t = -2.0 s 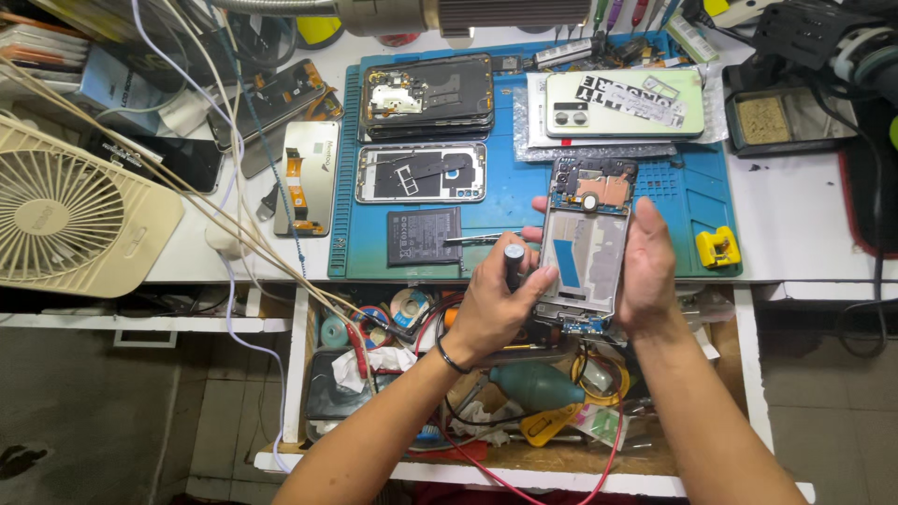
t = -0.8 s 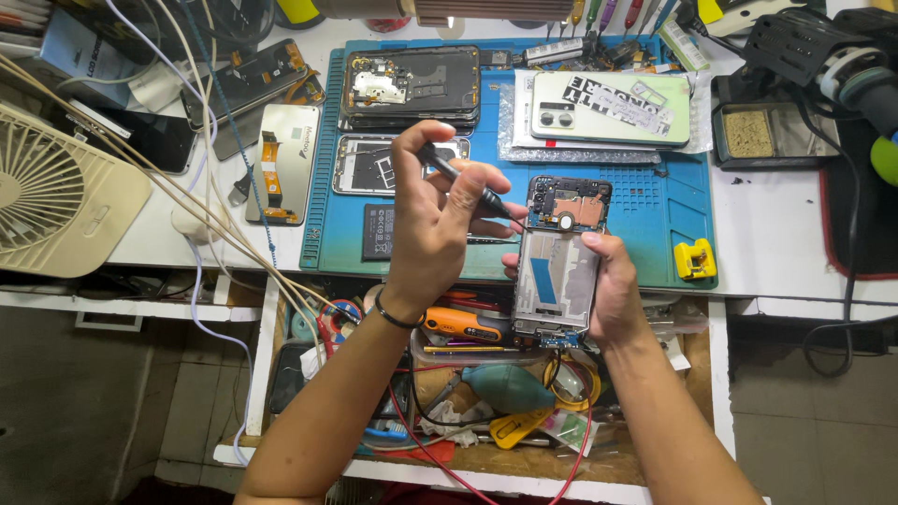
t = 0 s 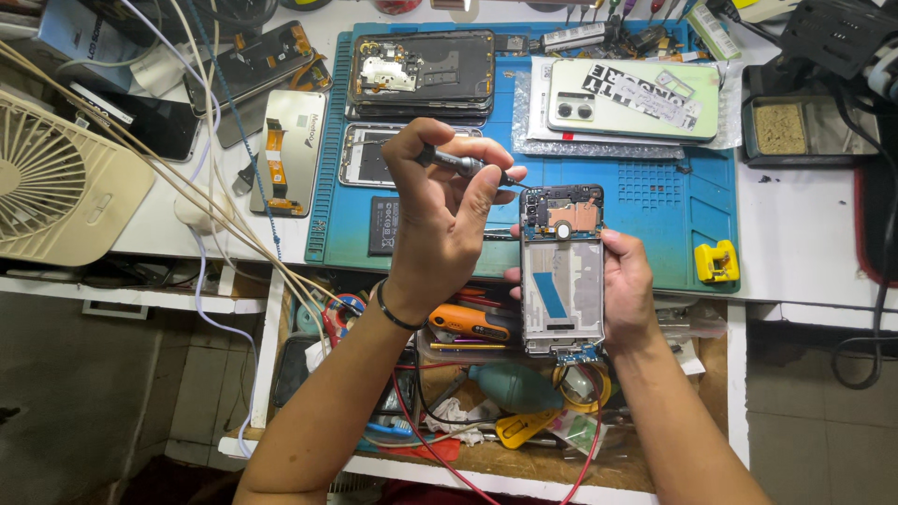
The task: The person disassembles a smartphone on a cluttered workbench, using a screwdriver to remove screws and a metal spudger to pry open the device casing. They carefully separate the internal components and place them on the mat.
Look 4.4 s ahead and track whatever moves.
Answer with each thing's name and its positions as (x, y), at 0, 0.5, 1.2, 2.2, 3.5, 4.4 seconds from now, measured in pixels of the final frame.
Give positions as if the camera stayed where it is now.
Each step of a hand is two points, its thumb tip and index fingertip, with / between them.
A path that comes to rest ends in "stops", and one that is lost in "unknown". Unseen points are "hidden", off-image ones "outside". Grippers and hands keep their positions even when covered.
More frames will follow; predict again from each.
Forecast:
dark precision screwdriver: (474, 168) (498, 186) (493, 182) (507, 187) (490, 182) (526, 204)
left hand: (494, 175)/(454, 145) (523, 201)/(503, 169) (519, 195)/(500, 168) (534, 200)/(507, 173) (519, 194)/(490, 162) (528, 221)/(531, 196)
right hand: (601, 232)/(532, 220) (601, 231)/(535, 223) (599, 236)/(529, 229) (588, 239)/(524, 239) (599, 233)/(536, 230) (560, 251)/(526, 243)

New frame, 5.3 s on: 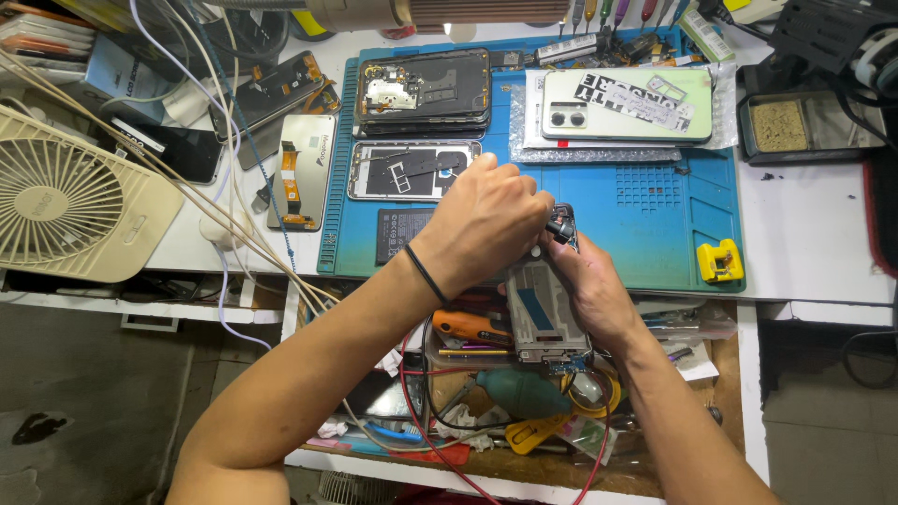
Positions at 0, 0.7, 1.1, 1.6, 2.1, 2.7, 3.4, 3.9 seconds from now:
dark precision screwdriver: (553, 229) (556, 235) (556, 240) (559, 241) (554, 241) (538, 223) (537, 242) (544, 220)
left hand: (538, 228)/(526, 217) (546, 216)/(533, 216) (541, 213)/(535, 212) (545, 212)/(535, 215) (538, 210)/(532, 214) (526, 229)/(523, 219) (527, 235)/(566, 207) (525, 229)/(555, 213)
right hand: (540, 246)/(511, 248) (535, 246)/(514, 251) (540, 247)/(515, 249) (541, 247)/(516, 246) (552, 245)/(533, 251) (545, 246)/(514, 242) (547, 252)/(522, 257) (544, 250)/(515, 250)

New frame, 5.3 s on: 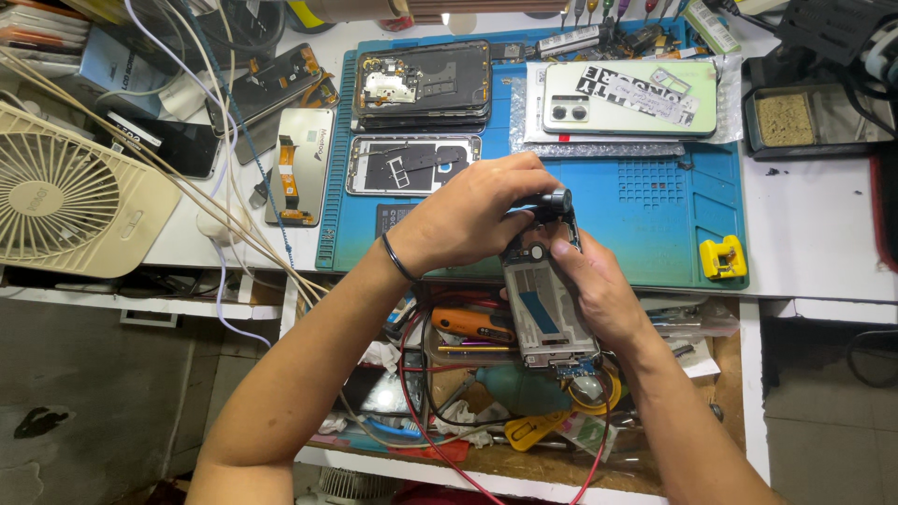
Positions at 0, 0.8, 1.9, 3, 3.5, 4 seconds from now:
opened smartphone chassis with exposed board: (544, 285) (545, 286) (566, 278) (561, 269) stops
dark precision screwdriver: (544, 205) (536, 220) (500, 210) (475, 283) (483, 300) (483, 297)
left hand: (533, 217)/(553, 202) (540, 228)/(566, 206) (529, 207)/(535, 181) (514, 268)/(511, 250) (517, 282)/(517, 265) (515, 279)/(515, 263)
right hand: (543, 246)/(517, 253) (556, 242)/(539, 257) (576, 242)/(542, 236) (580, 227)/(558, 223) (579, 231)/(561, 225) (572, 233)/(552, 223)

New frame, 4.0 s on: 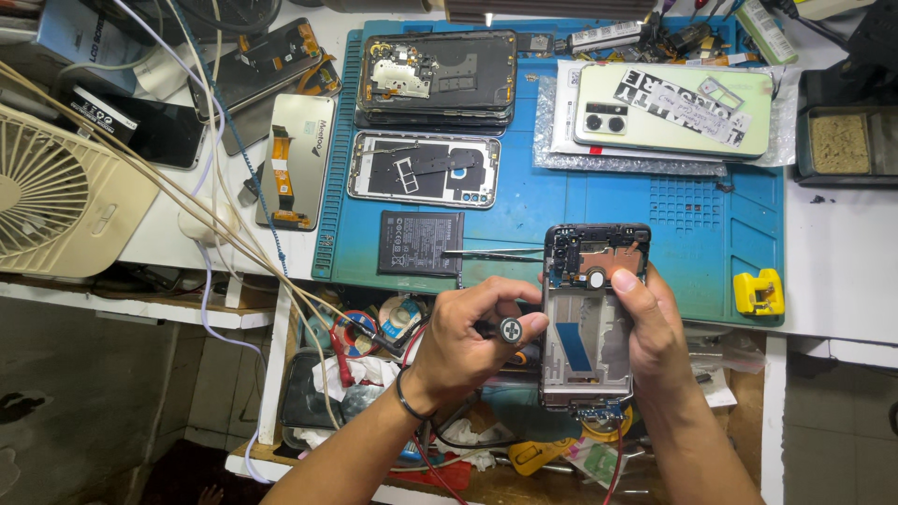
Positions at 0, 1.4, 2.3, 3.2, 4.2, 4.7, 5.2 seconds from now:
opened smartphone chassis with exposed board: (591, 313) (609, 336) (577, 323) (574, 325) stops
dark precision screwdriver: (501, 330) (490, 264) (490, 264) (490, 264) (490, 264) (490, 264) hidden
left hand: (542, 320)/(542, 300) (525, 285)/(530, 238) (533, 302)/(525, 233) (530, 302)/(519, 237) (531, 312)/(521, 242) (532, 308)/(521, 240) (529, 290)/(535, 239)
right hand: (611, 274)/(586, 257) (629, 304)/(599, 283) (593, 275)/(561, 267) (601, 284)/(560, 273) (600, 285)/(559, 274) (597, 288)/(557, 270) (584, 288)/(546, 274)

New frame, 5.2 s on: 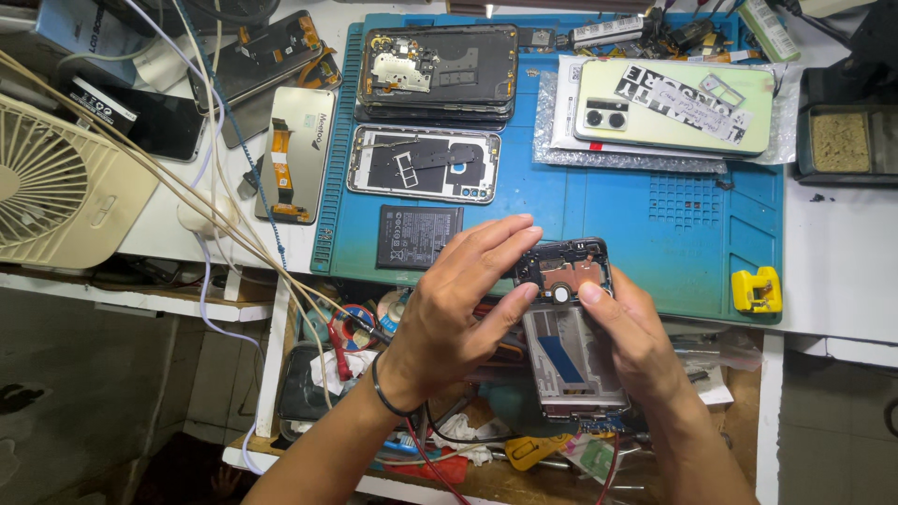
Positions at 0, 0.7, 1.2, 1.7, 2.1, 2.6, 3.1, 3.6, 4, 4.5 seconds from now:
opened smartphone chassis with exposed board: (571, 325) (579, 340) (578, 342) (577, 342) (575, 344) (576, 345) (580, 348) (578, 343) stops
left hand: (530, 285)/(537, 234) (568, 287)/(581, 255) (565, 278)/(593, 250) (561, 273)/(605, 250) (562, 274)/(589, 261) (568, 271)/(589, 257) (570, 267)/(580, 239) (578, 272)/(571, 260) (580, 271)/(575, 262) (588, 272)/(582, 264)
right hand: (585, 284)/(548, 269) (587, 291)/(557, 286) (583, 293)/(545, 266) (581, 294)/(548, 270) (577, 293)/(544, 281) (582, 293)/(546, 282) (588, 295)/(550, 283) (588, 295)/(561, 288) (589, 298)/(561, 278) (582, 300)/(551, 273)

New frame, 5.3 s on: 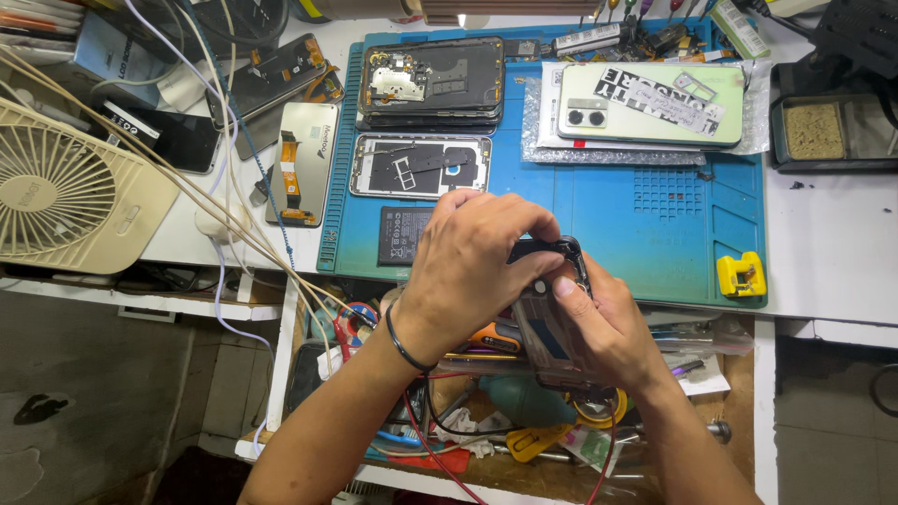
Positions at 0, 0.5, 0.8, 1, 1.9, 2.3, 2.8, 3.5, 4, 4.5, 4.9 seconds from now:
left hand: (557, 259)/(546, 242) (557, 250)/(549, 242) (550, 250)/(549, 240) (556, 254)/(549, 242) (560, 245)/(552, 242) (546, 255)/(553, 240) (549, 252)/(553, 240) (564, 249)/(578, 238) (560, 250)/(568, 239) (566, 252)/(581, 234) (555, 245)/(572, 236)
right hand: (560, 279)/(539, 272) (562, 281)/(536, 266) (562, 279)/(536, 262) (561, 277)/(535, 263) (560, 275)/(534, 266) (569, 276)/(539, 269) (569, 275)/(536, 269) (567, 267)/(542, 262) (566, 270)/(540, 262) (576, 263)/(549, 250) (573, 264)/(545, 247)

